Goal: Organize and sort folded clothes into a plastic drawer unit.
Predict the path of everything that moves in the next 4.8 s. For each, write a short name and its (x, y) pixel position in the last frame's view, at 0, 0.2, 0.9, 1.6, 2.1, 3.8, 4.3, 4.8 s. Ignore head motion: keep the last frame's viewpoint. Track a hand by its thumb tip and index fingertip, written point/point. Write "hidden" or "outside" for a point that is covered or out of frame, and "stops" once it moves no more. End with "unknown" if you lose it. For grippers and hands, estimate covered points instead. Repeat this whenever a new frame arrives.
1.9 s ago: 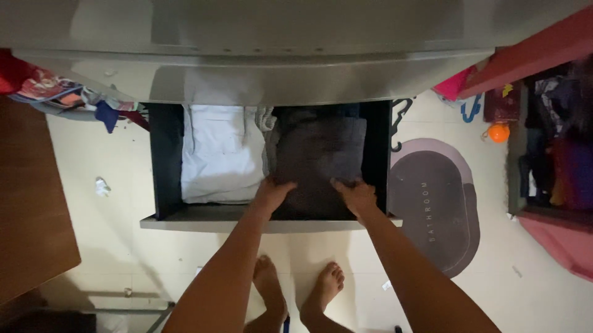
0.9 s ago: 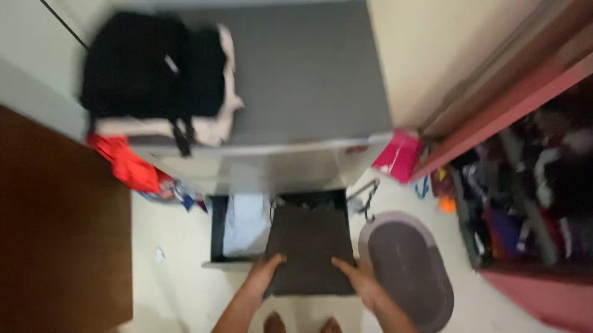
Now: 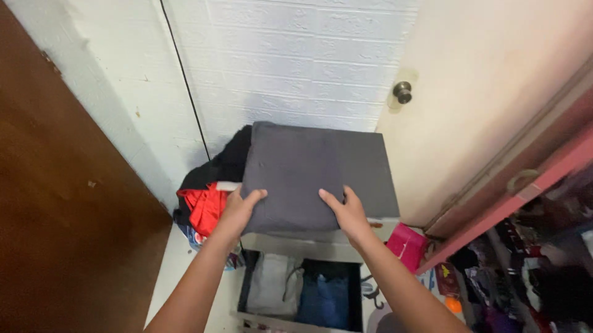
dark gray folded pants: (294, 179) (286, 164) (348, 174) (352, 174) (348, 181) hidden hidden hidden
folded blue jeans: (324, 301) (324, 301) (324, 301) (324, 301) (324, 301) (324, 301) (343, 284) (346, 286)
left hand: (263, 193)/(261, 184) (251, 170)/(250, 162) (327, 166)/(318, 162) (342, 173)/(328, 170) (338, 180)/(326, 179) (323, 304)/(319, 306) (334, 302)/(320, 296) (332, 293)/(322, 297)
right hand: (322, 193)/(333, 190) (307, 171)/(313, 171) (374, 175)/(377, 175) (383, 172)/(385, 170) (376, 182)/(389, 183) (362, 309)/(367, 308) (352, 303)/(358, 294) (357, 290)/(363, 298)

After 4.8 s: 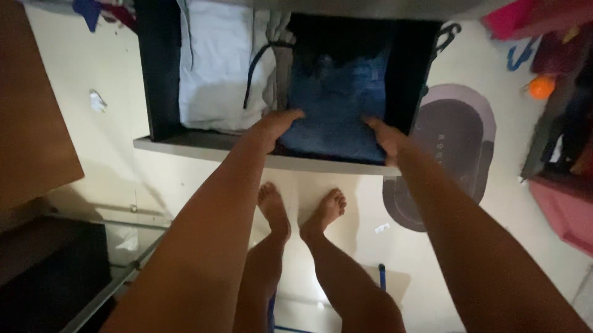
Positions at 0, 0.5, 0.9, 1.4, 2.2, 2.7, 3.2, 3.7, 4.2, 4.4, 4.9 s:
folded blue jeans: (335, 109) (350, 126) (495, 253) hidden hidden hidden hidden hidden hidden hidden hidden
left hand: (305, 116)/(287, 117) (296, 123)/(289, 130) (294, 163)/(292, 152) unknown
right hand: (361, 115)/(369, 125) (390, 134)/(376, 152) (502, 200)/(456, 197) unknown

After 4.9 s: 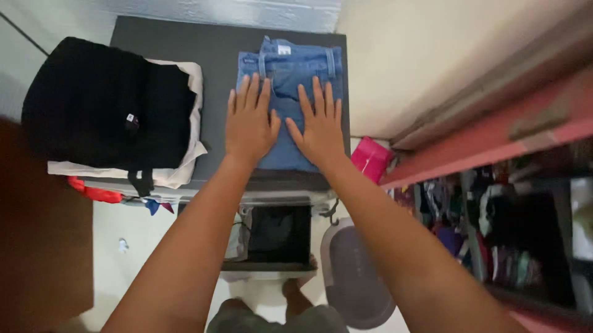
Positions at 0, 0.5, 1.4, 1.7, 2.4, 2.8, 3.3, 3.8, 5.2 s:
white folded pants: (236, 239) (236, 239) (236, 239) (236, 239) (236, 239) (216, 217) (221, 215) (227, 219) (242, 292)
left hand: (275, 113)/(268, 81) (260, 182)/(261, 146) (206, 272)/(203, 263) (217, 237)/(207, 230) (218, 236)/(207, 232) (222, 230)/(205, 231) (221, 227)/(207, 227) (227, 228)/(225, 233) (200, 264)/(221, 267)
right hand: (288, 120)/(302, 84) (285, 149)/(302, 124) (271, 281)/(273, 272) (271, 268)/(274, 256) (265, 263)/(266, 253) (263, 268)/(262, 255) (259, 267)/(260, 254) (257, 260)/(262, 252) (256, 328)/(272, 273)

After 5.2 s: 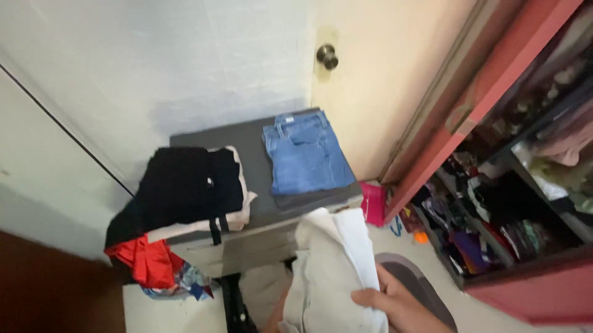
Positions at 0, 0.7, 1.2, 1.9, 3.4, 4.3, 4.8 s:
white folded pants: (334, 273) (316, 112) (305, 145) stops
off-white folded elastic-waist shorts: (264, 291) (264, 291) (264, 291) (264, 291) (264, 291) (264, 291) (249, 262)
left hand: (274, 310)/(291, 313) (284, 144)/(258, 135) (317, 173)/(287, 175) (295, 127)/(278, 112) (283, 245)/(277, 226) (260, 300)/(257, 299) (257, 302)/(252, 306)
right hand: (357, 295)/(349, 259) (402, 65)/(368, 82) (333, 132)/(331, 135) (321, 121)/(323, 98) (292, 188)/(281, 177) unknown

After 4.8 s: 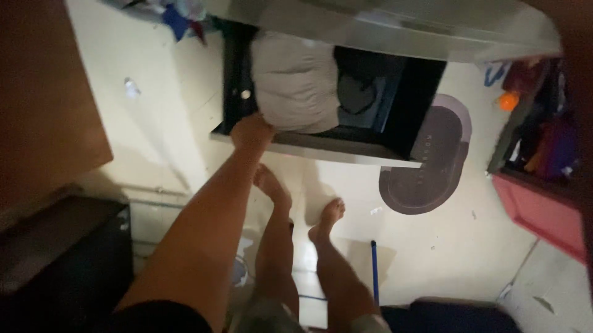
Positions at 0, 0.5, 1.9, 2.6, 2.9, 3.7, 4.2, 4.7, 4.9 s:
off-white folded elastic-waist shorts: (296, 83) (315, 108) (410, 254) hidden hidden hidden outside stops
left hand: (269, 131)/(260, 131) (271, 132)/(264, 128) (330, 191)/(329, 176) unknown

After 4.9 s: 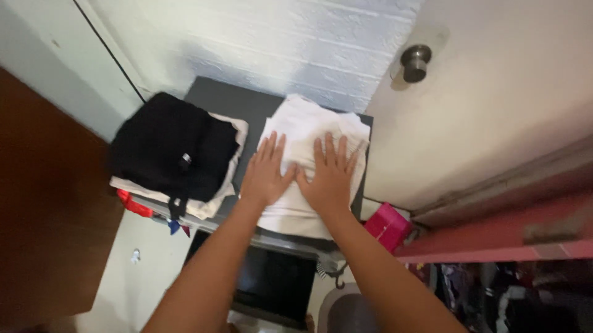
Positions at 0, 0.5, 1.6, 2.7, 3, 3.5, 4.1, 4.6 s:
left hand: (295, 166)/(283, 135) (283, 182)/(260, 153) (274, 232)/(260, 189) (185, 301)/(188, 261) (177, 325)/(179, 288) (201, 328)/(203, 295) (248, 277)/(247, 256) (278, 256)/(280, 252)
right hand: (300, 168)/(318, 140) (299, 172)/(318, 140) (289, 228)/(311, 202) (236, 323)/(264, 299) outside outside (268, 312)/(286, 298) (274, 303)/(287, 291)

